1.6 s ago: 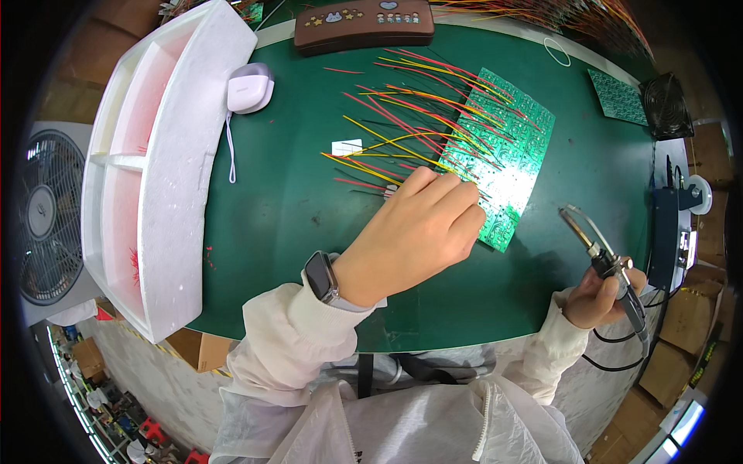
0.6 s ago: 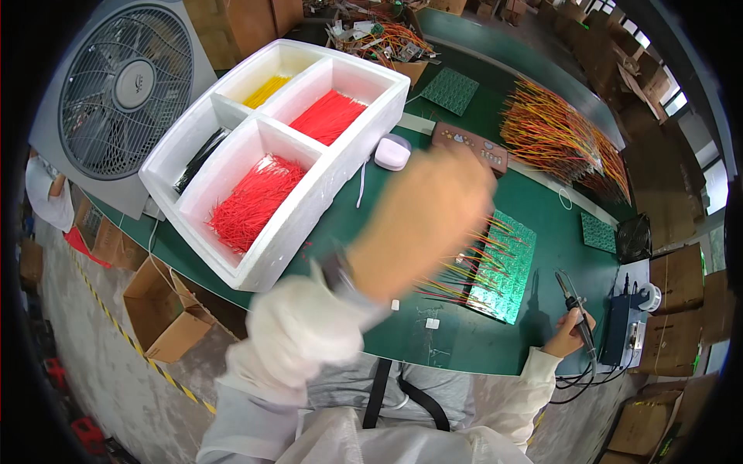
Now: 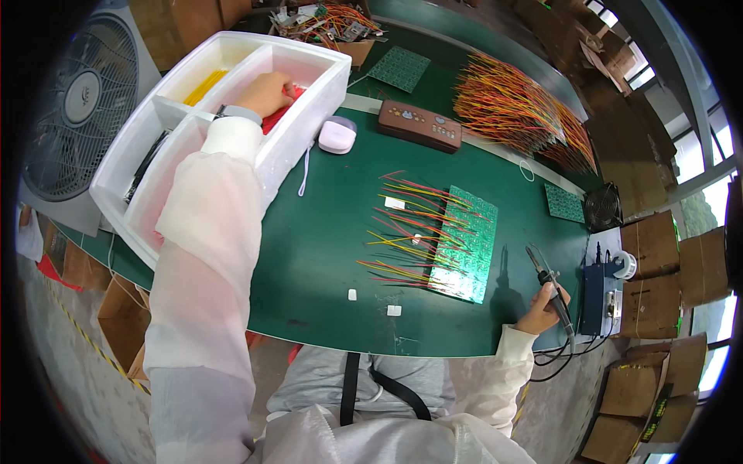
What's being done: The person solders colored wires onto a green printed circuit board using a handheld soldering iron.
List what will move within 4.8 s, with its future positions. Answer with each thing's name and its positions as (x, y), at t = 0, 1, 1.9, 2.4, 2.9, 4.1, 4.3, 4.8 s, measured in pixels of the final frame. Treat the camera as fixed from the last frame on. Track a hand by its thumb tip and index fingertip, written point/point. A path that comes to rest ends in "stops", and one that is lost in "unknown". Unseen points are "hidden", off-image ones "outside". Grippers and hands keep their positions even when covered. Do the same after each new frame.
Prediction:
small bunch of yellow wires: hidden hidden hidden (230, 25) (491, 163) (447, 165) (441, 161) (447, 166)
left hand: (288, 100)/(286, 97) (273, 72)/(270, 69) (223, 77)/(221, 79) (233, 35)/(232, 28) (496, 159)/(491, 157) (453, 166)/(449, 165) (444, 160)/(441, 165) (455, 164)/(450, 167)
right hand: (549, 283)/(552, 285) (546, 286)/(551, 284) (544, 283)/(549, 281) (539, 281)/(544, 280) stops

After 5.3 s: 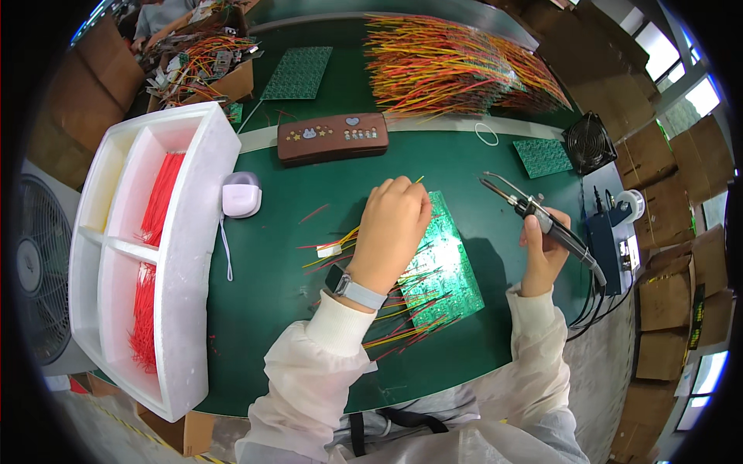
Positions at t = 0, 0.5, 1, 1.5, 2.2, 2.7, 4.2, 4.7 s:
soldering iron with solder feed tube: (535, 213) (510, 248) (511, 242) (504, 244) (498, 240) (499, 240) (513, 239) (510, 235)
small bunch of yellow wires: (416, 182) (353, 191) (408, 195) (406, 198) (406, 196) (407, 197) (412, 196) (412, 191)
left hand: (424, 207)/(420, 205) (372, 198)/(364, 198) (422, 210)/(418, 207) (419, 216)/(419, 211) (420, 216)/(418, 213) (419, 216)/(418, 213) (417, 217)/(419, 214) (420, 209)/(421, 208)
right hand: (528, 218)/(539, 212) (499, 253)/(516, 243) (501, 241)/(519, 237) (497, 240)/(512, 241) (493, 235)/(501, 241) (494, 235)/(502, 241) (505, 240)/(517, 237) (510, 229)/(518, 233)

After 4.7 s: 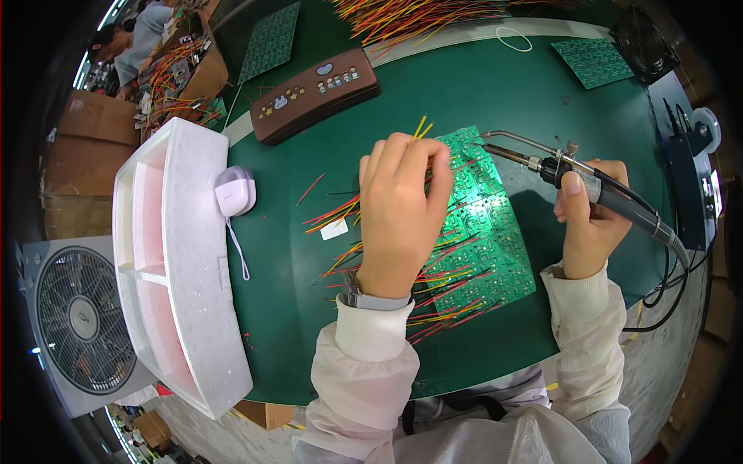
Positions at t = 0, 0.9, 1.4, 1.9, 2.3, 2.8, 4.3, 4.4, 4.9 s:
soldering iron with solder feed tube: (569, 177) (576, 180) (581, 205) (579, 204) (579, 212) (570, 216) (559, 219) (558, 222) (560, 231)
small bunch of yellow wires: (419, 135) (421, 192) (394, 210) (412, 204) (429, 203) (433, 204) (434, 205) stops
left hand: (436, 157)/(437, 155) (441, 189)/(438, 187) (428, 189)/(424, 182) (435, 188)/(432, 179) (446, 197)/(446, 189) (450, 198)/(444, 194) stops
right hand: (568, 169)/(581, 173) (571, 174)/(583, 176) (579, 202)/(590, 201) (577, 202)/(588, 200) (577, 210)/(589, 207) (569, 209)/(581, 216) (553, 221)/(568, 213) (552, 227)/(567, 217) (548, 234)/(566, 217)

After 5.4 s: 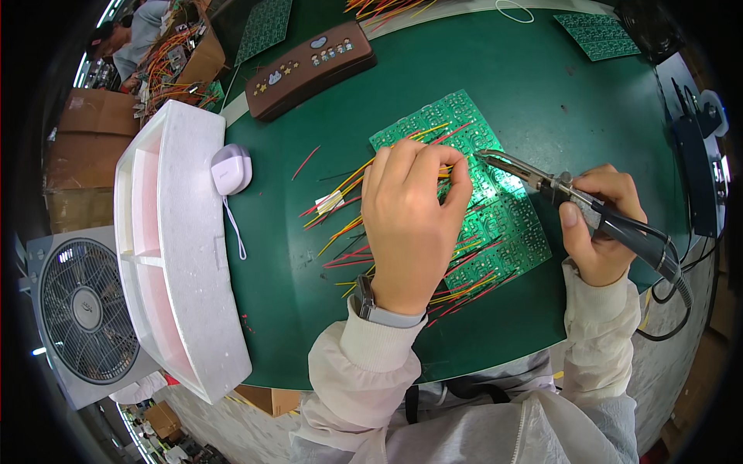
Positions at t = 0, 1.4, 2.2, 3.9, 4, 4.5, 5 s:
soldering iron with solder feed tube: (575, 203) (562, 194) (589, 204) (587, 218) (588, 217) (584, 219) (584, 232)
small bunch of yellow wires: (445, 173) (387, 152) (454, 191) (457, 191) stops
left hand: (452, 167)/(450, 163) (396, 151)/(392, 145) (459, 193)/(455, 190) stops
right hand: (561, 206)/(583, 184) (563, 195)/(570, 185) (594, 192)/(600, 202) (590, 210)/(598, 215) (591, 210)/(598, 214) (582, 222)/(598, 213) (571, 244)/(594, 217)

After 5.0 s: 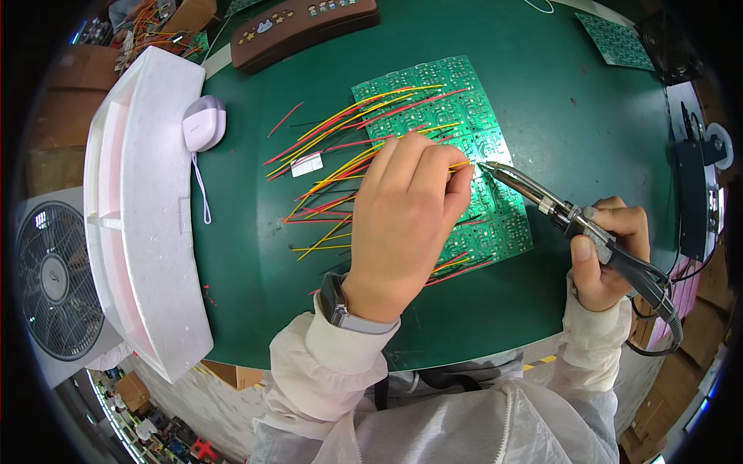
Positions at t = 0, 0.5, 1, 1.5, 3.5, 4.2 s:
soldering iron with solder feed tube: (584, 230) (608, 214) (607, 225) (603, 226) (590, 251) (588, 259)
small bunch of yellow wires: (456, 168) (458, 166) (447, 176) (472, 202) (459, 218) (461, 218)
left hand: (454, 171)/(452, 167) (455, 171)/(452, 166) (425, 174)/(453, 120) (457, 221)/(458, 209) (459, 217)/(463, 212) (459, 218)/(464, 211)
right hand: (569, 240)/(595, 216) (604, 232)/(623, 211) (613, 237)/(623, 213) (605, 236)/(618, 216) (595, 257)/(605, 247) (585, 271)/(599, 253)

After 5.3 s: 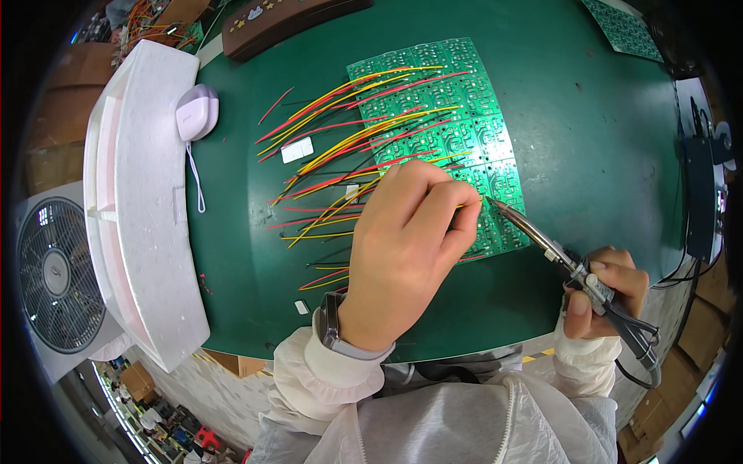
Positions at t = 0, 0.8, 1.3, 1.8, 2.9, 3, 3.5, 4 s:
soldering iron with solder feed tube: (586, 282) (598, 278) (616, 236) (622, 212) (605, 209) (600, 207) (602, 253) (606, 250)
right hand: (562, 299)/(603, 267) (576, 296)/(613, 266) (616, 246)/(631, 234) (620, 222)/(633, 211) (595, 208)/(608, 201) (589, 207)/(603, 200) (587, 249)/(606, 232) (601, 261)/(620, 243)

